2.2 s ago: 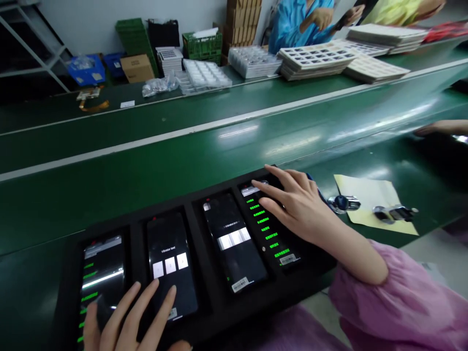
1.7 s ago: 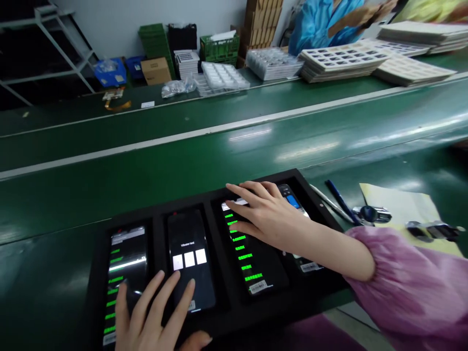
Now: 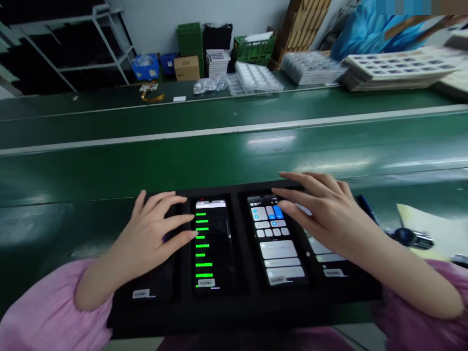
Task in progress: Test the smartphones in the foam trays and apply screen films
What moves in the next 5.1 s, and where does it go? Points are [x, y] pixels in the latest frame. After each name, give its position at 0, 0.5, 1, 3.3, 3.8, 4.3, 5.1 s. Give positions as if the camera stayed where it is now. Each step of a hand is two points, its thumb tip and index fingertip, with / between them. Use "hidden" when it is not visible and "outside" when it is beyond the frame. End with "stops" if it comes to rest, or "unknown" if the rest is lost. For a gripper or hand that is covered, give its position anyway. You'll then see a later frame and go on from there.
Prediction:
black foam tray with four phones: [243, 249] [243, 249] [243, 249] [243, 249] [230, 189] [222, 151] [274, 146]
left hand: [185, 232]/[187, 221] [144, 237]/[146, 218] [141, 246]/[146, 229] [144, 247]/[147, 228] unknown
right hand: [285, 204]/[274, 194] [308, 217]/[292, 209] [304, 217]/[289, 208] unknown

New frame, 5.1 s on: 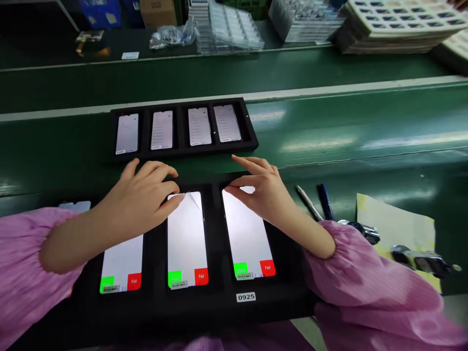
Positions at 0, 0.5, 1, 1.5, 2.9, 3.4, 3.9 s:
loose clear plastic film: [193, 203] [186, 216] [221, 260] [177, 210] hidden [180, 278] [201, 259]
clear screen film with barcode label: [247, 232] [247, 232] [247, 232] [232, 199] [238, 221] stops

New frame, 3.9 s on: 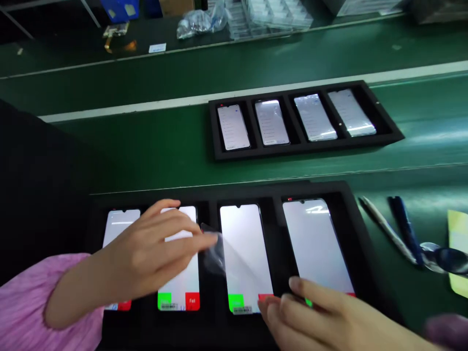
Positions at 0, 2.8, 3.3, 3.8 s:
loose clear plastic film: [230, 265] [185, 307] [169, 317] hidden
left hand: [180, 240]/[203, 238] [68, 320]/[88, 343] [79, 280]/[98, 286] [100, 235]/[109, 220]

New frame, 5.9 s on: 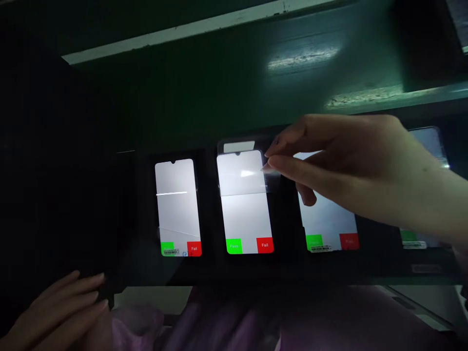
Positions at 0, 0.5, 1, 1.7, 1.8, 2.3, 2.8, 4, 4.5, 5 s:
clear screen film with barcode label: [241, 174] [245, 205] stops
clear screen film with barcode label: [178, 208] [178, 208] [182, 212] [183, 136] [182, 134] [174, 154] [178, 209] stops

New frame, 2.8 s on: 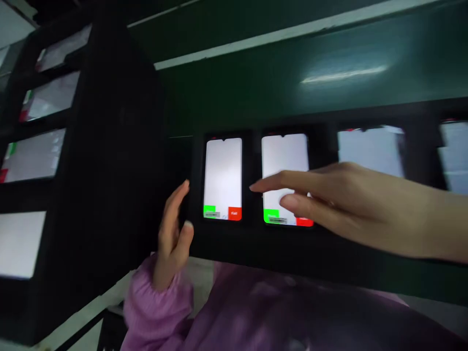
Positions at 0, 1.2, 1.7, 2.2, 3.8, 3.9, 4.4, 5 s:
left hand: [189, 218]/[188, 187] [286, 188]/[283, 164] [249, 202]/[249, 181] [260, 245]/[271, 220] [252, 202]/[241, 179] [253, 198]/[242, 175] [275, 187]/[270, 163] [230, 217]/[218, 184]
right hand: [278, 191]/[269, 179] [467, 184]/[436, 159] unknown

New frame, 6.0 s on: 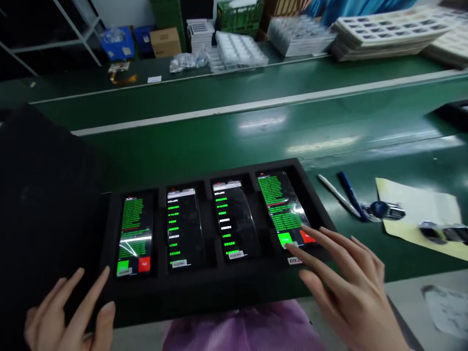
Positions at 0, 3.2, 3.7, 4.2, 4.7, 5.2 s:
left hand: [112, 300]/[104, 274] [131, 274]/[127, 252] [127, 281]/[126, 259] [132, 275]/[129, 254] [132, 266]/[131, 250] [177, 255]/[168, 228]

